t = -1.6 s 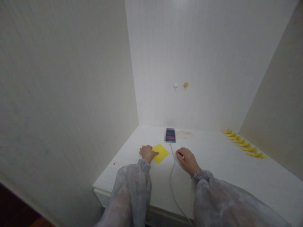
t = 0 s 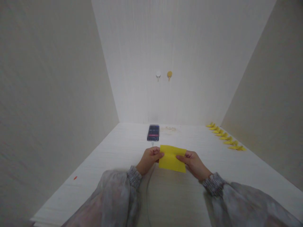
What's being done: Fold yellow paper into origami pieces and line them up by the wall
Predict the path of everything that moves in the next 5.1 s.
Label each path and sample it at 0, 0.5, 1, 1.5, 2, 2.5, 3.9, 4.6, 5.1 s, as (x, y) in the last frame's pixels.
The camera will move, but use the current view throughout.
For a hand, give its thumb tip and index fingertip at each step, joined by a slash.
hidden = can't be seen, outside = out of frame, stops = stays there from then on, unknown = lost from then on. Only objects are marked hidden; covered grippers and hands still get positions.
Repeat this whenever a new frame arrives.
yellow origami paper: (172, 158) (174, 154) (172, 156) (171, 152) (171, 151) (172, 160) (171, 160) (175, 169) (174, 165)
left hand: (164, 153)/(164, 153) (158, 144)/(166, 149) (162, 147)/(169, 147) (166, 155)/(170, 149) (169, 155)/(170, 150) (171, 160)/(173, 157) (167, 154)/(168, 154) (171, 158)/(170, 159) (167, 151)/(166, 153)
right hand: (178, 156)/(173, 152) (181, 153)/(177, 149) (180, 157)/(173, 160) (177, 154)/(174, 152) (177, 153)/(175, 153) (174, 156)/(173, 155) (174, 157)/(174, 156) (174, 154)/(172, 156) (176, 152)/(174, 152)

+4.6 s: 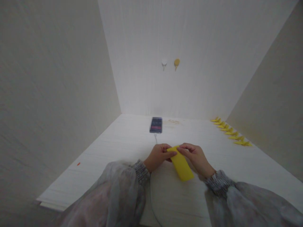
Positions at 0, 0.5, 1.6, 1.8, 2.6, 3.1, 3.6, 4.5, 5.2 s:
yellow origami paper: (180, 164) (179, 159) (180, 155) (179, 155) (180, 153) (172, 142) stops
left hand: (176, 152)/(174, 153) (172, 145)/(170, 147) (177, 151)/(177, 152) (177, 151)/(177, 152) (180, 158)/(178, 155) (173, 147)/(170, 146) (172, 146)/(171, 145) (175, 149)/(173, 144) (170, 142)/(170, 144)
right hand: (179, 148)/(177, 151) (182, 146)/(179, 147) (184, 143)/(181, 144) (184, 142)/(181, 143) (186, 141)/(183, 142) unknown

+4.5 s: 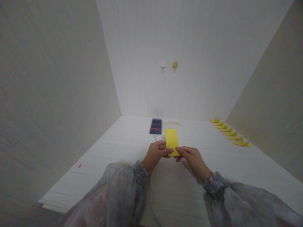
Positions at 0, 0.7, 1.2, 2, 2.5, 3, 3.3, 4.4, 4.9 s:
yellow origami paper: (172, 143) (173, 143) (176, 151) (174, 155) (175, 152) (176, 149) (177, 147) (177, 151) (174, 164)
left hand: (173, 150)/(172, 145) (169, 144)/(169, 146) (171, 148)/(171, 149) (169, 147)/(169, 146) (169, 144)/(169, 144) (174, 149)/(172, 147) (174, 149)/(173, 146) (170, 149)/(168, 151) (173, 156)/(172, 157)
right hand: (178, 148)/(174, 154) (177, 148)/(175, 154) (177, 149)/(173, 147) (177, 151)/(173, 146) (179, 150)/(174, 147) (183, 148)/(176, 144) (184, 147)/(178, 141) (185, 143)/(186, 136) (176, 155)/(174, 156)

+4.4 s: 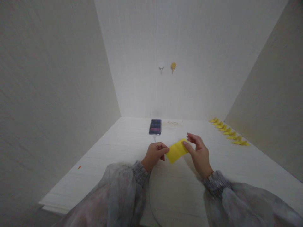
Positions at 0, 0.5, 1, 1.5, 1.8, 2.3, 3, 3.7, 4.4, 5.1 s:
yellow origami paper: (177, 151) (173, 164) (173, 160) (176, 159) (175, 160) (181, 159) (173, 153) (174, 155) (175, 149) (176, 152)
left hand: (169, 149)/(168, 151) (172, 157)/(171, 157) (167, 154)/(166, 155) (171, 152)/(169, 154) (172, 152)/(172, 155) (169, 155)/(170, 158) (171, 149)/(170, 150) (170, 148)/(171, 149) (173, 150)/(171, 150) (173, 153)/(173, 152)
right hand: (184, 143)/(184, 136) (176, 155)/(173, 156) (184, 151)/(183, 154) (178, 149)/(178, 154) (178, 150)/(178, 154) (184, 148)/(185, 152) (182, 145)/(176, 146) (176, 152)/(171, 147) (183, 148)/(176, 141) (179, 147)/(176, 147)

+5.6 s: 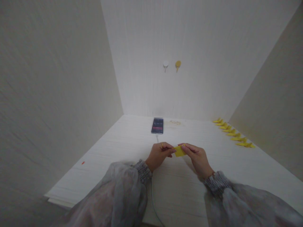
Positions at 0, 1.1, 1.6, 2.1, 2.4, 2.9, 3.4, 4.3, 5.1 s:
yellow origami paper: (179, 151) (181, 155) (179, 154) (177, 158) (175, 157) (175, 160) (168, 151) (178, 156) (172, 158)
left hand: (176, 150)/(175, 150) (176, 151)/(173, 153) (177, 149)/(175, 151) (177, 149)/(173, 150) (175, 147)/(171, 149) (176, 149)/(173, 151) (167, 142)/(165, 144) (173, 148)/(176, 147) (173, 149)/(173, 152)
right hand: (182, 147)/(178, 146) (183, 145)/(181, 151) (180, 147)/(175, 150) (178, 150)/(174, 153) (177, 150)/(174, 155) (176, 151)/(175, 158) (183, 146)/(179, 151) (178, 149)/(176, 153) (177, 152)/(173, 149)

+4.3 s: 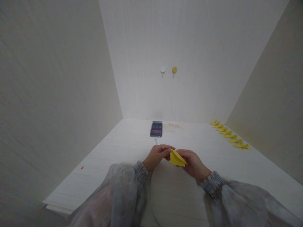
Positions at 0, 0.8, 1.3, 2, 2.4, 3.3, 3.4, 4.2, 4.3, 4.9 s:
yellow origami paper: (177, 158) (171, 160) (172, 161) (170, 161) (171, 161) (172, 165) (171, 165) (170, 165) (170, 168) (170, 162)
left hand: (172, 150)/(175, 149) (171, 151)/(172, 154) (171, 152)/(172, 157) (171, 153)/(171, 157) (171, 153)/(171, 157) (173, 155)/(172, 157) (173, 155)/(172, 157) (173, 156)/(171, 157) (174, 158)/(172, 158) (171, 154)/(170, 154)
right hand: (177, 151)/(175, 155) (175, 154)/(172, 152) (177, 152)/(172, 152) (180, 158)/(173, 156) (180, 158)/(172, 157) (174, 156)/(173, 157) (174, 155)/(173, 157) (174, 156)/(173, 160) (174, 157)/(173, 161) (176, 153)/(175, 157)

